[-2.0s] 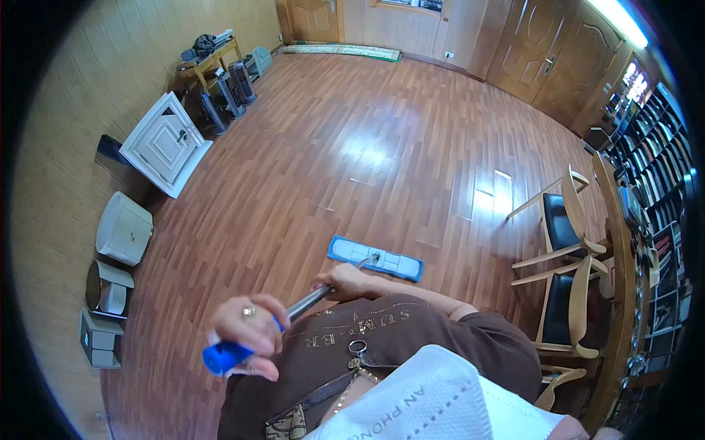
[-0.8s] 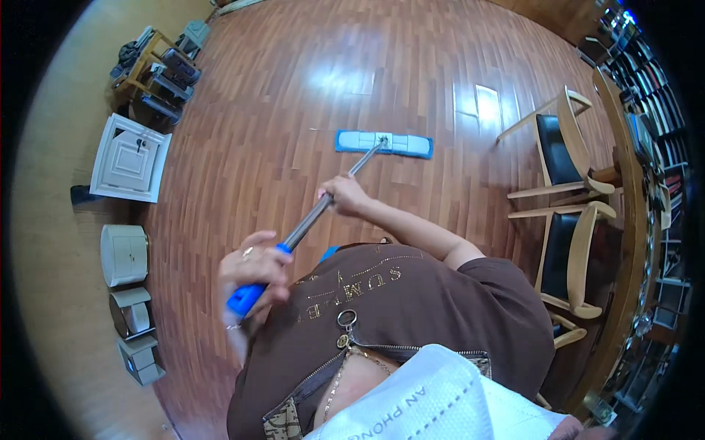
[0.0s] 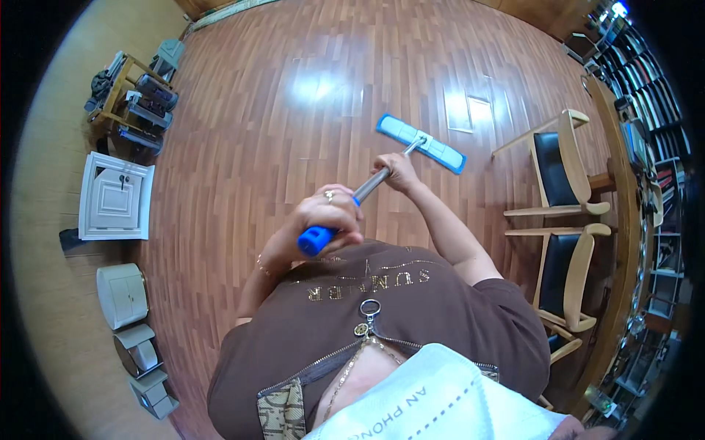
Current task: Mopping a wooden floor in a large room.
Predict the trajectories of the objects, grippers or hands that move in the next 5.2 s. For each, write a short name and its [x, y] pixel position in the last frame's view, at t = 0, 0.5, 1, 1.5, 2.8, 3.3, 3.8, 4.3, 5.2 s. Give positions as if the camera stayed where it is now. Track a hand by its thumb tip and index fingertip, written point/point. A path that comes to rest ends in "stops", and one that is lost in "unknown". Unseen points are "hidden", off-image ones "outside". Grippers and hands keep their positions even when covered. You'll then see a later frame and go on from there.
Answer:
blue flat mop with metal handle: [388, 170] [318, 161] [285, 133] [319, 83] [293, 92] [299, 97] [284, 158] [347, 80] [343, 29]
left hand: [363, 245]/[353, 235] [252, 234]/[243, 225] [243, 191]/[232, 186] [331, 110]/[326, 106] [274, 99]/[270, 95] [285, 113]/[282, 108] [185, 238]/[187, 225] [306, 97]/[303, 94] [336, 11]/[334, 7]
right hand: [374, 172]/[378, 170] [319, 178]/[314, 177] [287, 171]/[286, 171] [321, 110]/[316, 104] [299, 118]/[300, 117] [298, 118]/[307, 117] [294, 193]/[292, 187] [337, 112]/[345, 112] [328, 69]/[331, 67]

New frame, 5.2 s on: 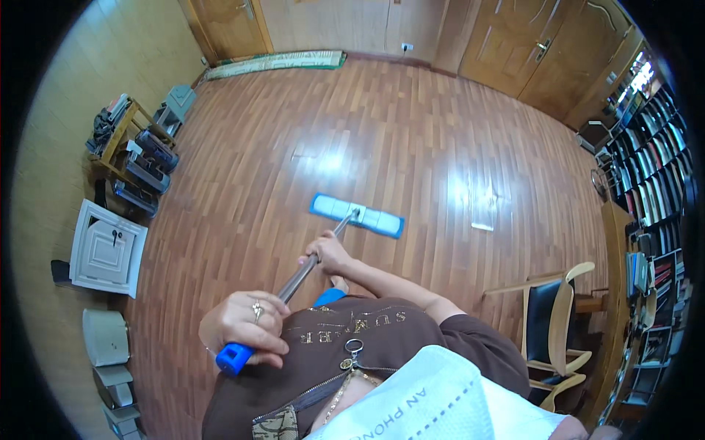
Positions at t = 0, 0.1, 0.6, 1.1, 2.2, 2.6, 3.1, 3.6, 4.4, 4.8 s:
blue flat mop with metal handle: [319, 254] [315, 242] [334, 169] [343, 166] [369, 92] [366, 81] [381, 57] [380, 47] [398, 28] [389, 19]
left hand: [285, 363]/[282, 350] [270, 340]/[266, 327] [284, 194]/[279, 186] [267, 159]/[272, 147] [352, 45]/[342, 51] [356, 50]/[348, 51] [371, 36]/[366, 36] [357, 16]/[354, 19] [389, 5]/[386, 5] outside
right hand: [307, 263]/[311, 260] [304, 252]/[311, 252] [331, 178]/[339, 181] [344, 185]/[350, 188] [354, 135]/[354, 134] [352, 118]/[353, 118] [372, 82]/[378, 86] [376, 77]/[383, 82] [391, 51]/[395, 55] [376, 40]/[379, 44]

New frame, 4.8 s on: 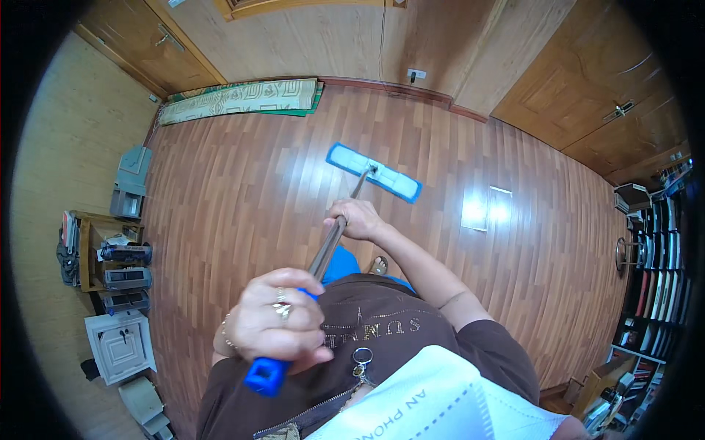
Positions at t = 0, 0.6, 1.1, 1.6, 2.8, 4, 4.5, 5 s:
blue flat mop with metal handle: [343, 221] [355, 134] [345, 102] [345, 46] [279, 44] [289, 10] [299, 4] outside
left hand: [332, 352]/[316, 341] [370, 164]/[360, 160] [375, 72]/[388, 37] [365, 82]/[351, 81] [285, 75]/[280, 82] [289, 43]/[288, 42] [289, 32]/[288, 32] [290, 40]/[288, 41]
right hand: [326, 224]/[335, 223] [340, 150]/[354, 149] [323, 104]/[316, 99] outside outside outside outside outside

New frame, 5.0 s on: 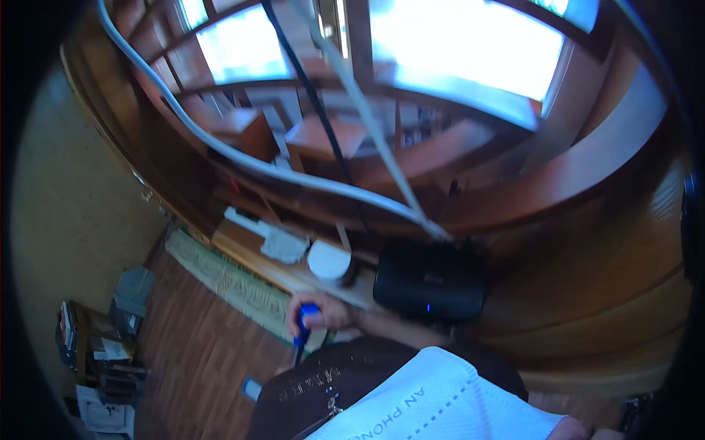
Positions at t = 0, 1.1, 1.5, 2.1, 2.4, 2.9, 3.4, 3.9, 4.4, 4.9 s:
blue flat mop with metal handle: [297, 354] [272, 363] [258, 358] [252, 388] [255, 377] [255, 377] [256, 397] [265, 424] outside outside
left hand: [286, 374]/[285, 370] [293, 364]/[286, 372] [274, 359]/[271, 364] [258, 388]/[258, 390] [269, 373]/[269, 378] [277, 365]/[276, 371] [278, 380]/[279, 384] [284, 395]/[284, 397] outside outside
right hand: [301, 328]/[295, 326] [240, 328]/[250, 333] [226, 354]/[240, 353] [243, 388]/[252, 389] [233, 366]/[248, 370] [225, 378]/[237, 371] [264, 370]/[268, 369] [230, 376]/[239, 379] outside outside

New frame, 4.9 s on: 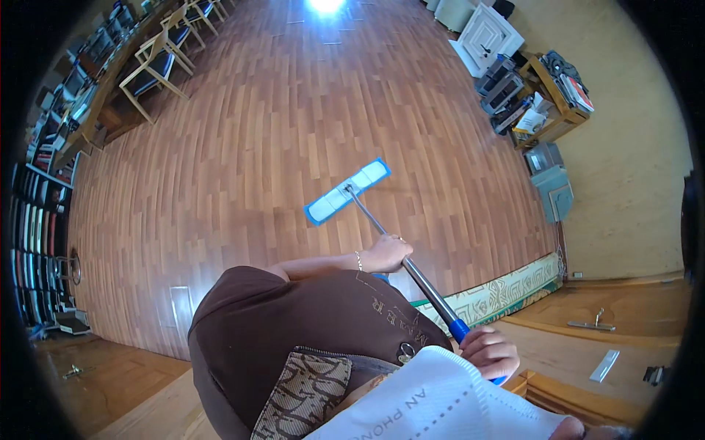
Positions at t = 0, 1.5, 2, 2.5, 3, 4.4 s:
blue flat mop with metal handle: [402, 257] [377, 93] [349, 47] [326, 45] [325, 33] outside
left hand: [407, 260]/[399, 258] [366, 112]/[367, 106] [380, 60]/[373, 44] [344, 34]/[331, 30] [340, 19]/[325, 15] outside
right hand: [465, 397]/[468, 376] [400, 102]/[407, 98] [347, 69]/[346, 62] [311, 75]/[319, 72] [309, 60]/[318, 58] [307, 27]/[309, 22]

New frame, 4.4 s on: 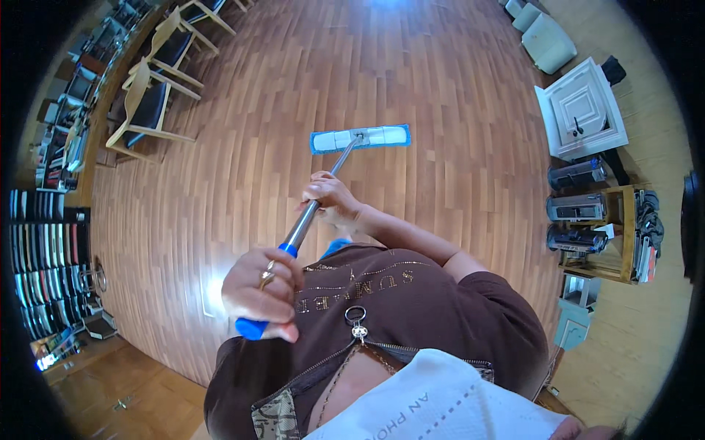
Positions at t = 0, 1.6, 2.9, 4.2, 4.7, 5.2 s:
blue flat mop with metal handle: [316, 201] [341, 37] outside outside outside outside
left hand: [300, 344]/[287, 315] [335, 54]/[333, 45] outside outside outside outside
right hand: [307, 213]/[310, 206] [331, 55]/[336, 55] [340, 13]/[345, 12] outside outside outside

